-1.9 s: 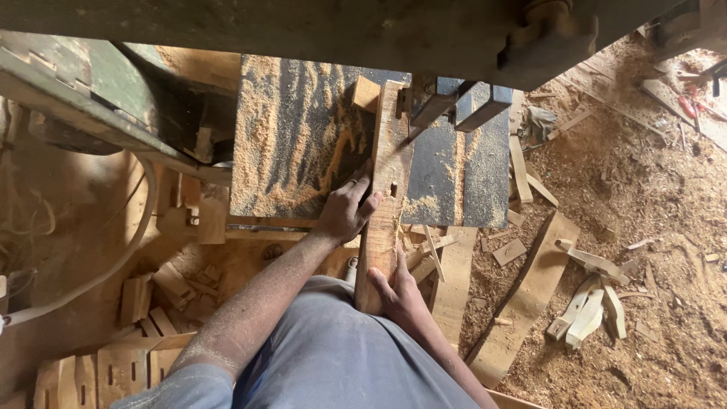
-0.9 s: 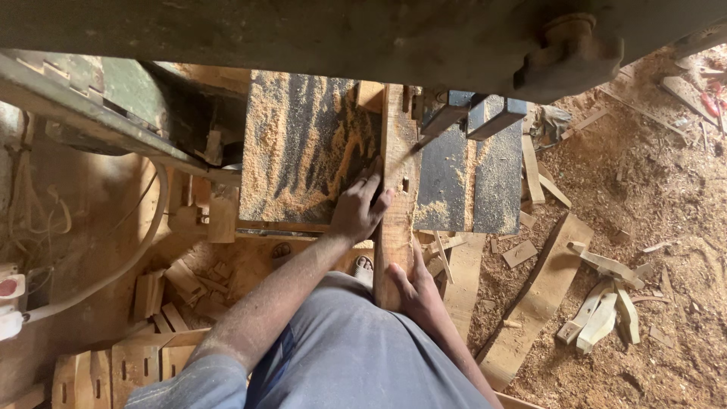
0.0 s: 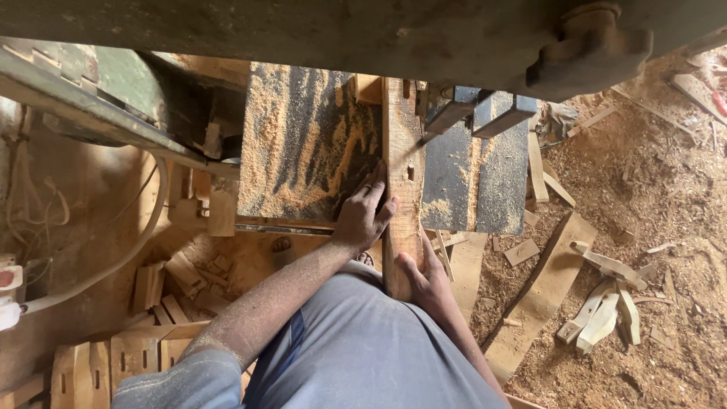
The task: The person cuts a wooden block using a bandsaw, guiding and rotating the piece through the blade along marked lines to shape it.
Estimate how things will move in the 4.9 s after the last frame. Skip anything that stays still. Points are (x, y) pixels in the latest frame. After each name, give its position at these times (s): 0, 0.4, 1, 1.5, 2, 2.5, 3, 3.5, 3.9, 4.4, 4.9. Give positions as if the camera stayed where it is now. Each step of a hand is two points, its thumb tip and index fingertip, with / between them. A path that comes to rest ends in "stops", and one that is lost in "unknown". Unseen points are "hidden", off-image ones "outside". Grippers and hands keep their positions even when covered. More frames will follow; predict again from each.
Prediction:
long wooden block with mortise slots: (404, 185) (404, 182) (405, 177) (407, 173) (402, 163) (402, 159) (401, 157) (406, 144) (405, 142) (403, 131) (403, 124)
left hand: (396, 199)/(387, 179) (397, 193)/(386, 165) (397, 187)/(385, 158) (399, 182)/(382, 146) (396, 173)/(386, 164) (396, 193)/(382, 160) (393, 188)/(380, 158) (395, 176)/(383, 145) (395, 169)/(382, 137) (393, 157)/(380, 128) (393, 145)/(382, 118)
right hand: (400, 255)/(416, 224) (410, 249)/(418, 225) (412, 249)/(420, 225) (415, 244)/(423, 219) (411, 234)/(422, 210) (387, 261)/(429, 231) (390, 256)/(427, 228) (390, 246)/(428, 217) (390, 243)/(427, 214) (388, 230)/(423, 210) (385, 222)/(428, 191)

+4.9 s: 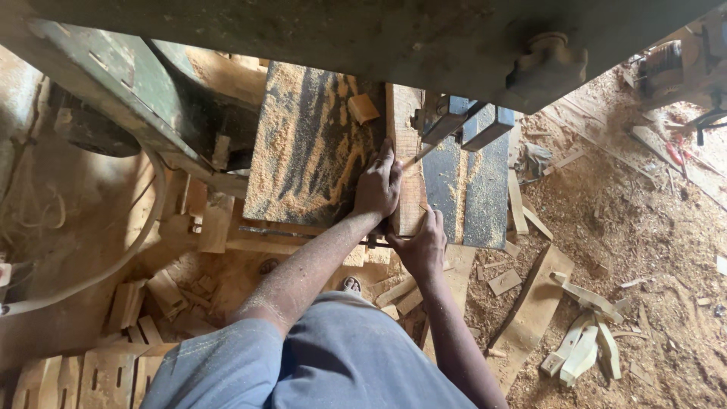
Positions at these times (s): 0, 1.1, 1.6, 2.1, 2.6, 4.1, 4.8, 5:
left hand: (398, 162)/(388, 138) (400, 160)/(388, 137) (399, 183)/(388, 156) (398, 180)/(387, 154) (398, 176)/(390, 151) (398, 174)/(391, 148) (400, 165)/(393, 138) (401, 161)/(394, 135)
right hand: (387, 235)/(428, 207) (386, 227)/(424, 208) (398, 226)/(412, 217) (398, 223)/(411, 215) (399, 222)/(409, 214) (402, 218)/(409, 198) (401, 207)/(411, 191) (402, 207)/(410, 193)

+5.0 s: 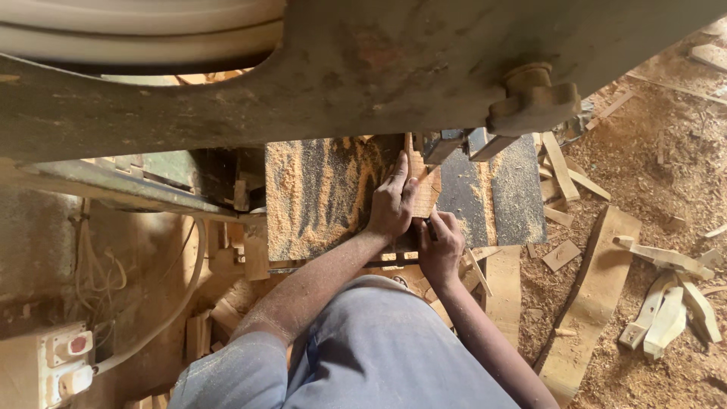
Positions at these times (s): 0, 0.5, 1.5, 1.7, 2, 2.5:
left hand: (411, 179)/(401, 153) (409, 179)/(400, 152) (413, 166)/(408, 141) stops
right hand: (422, 223)/(428, 207) (419, 222)/(425, 211) (415, 210)/(417, 204) (414, 210)/(419, 200) (414, 207)/(418, 200) (401, 216)/(404, 214)

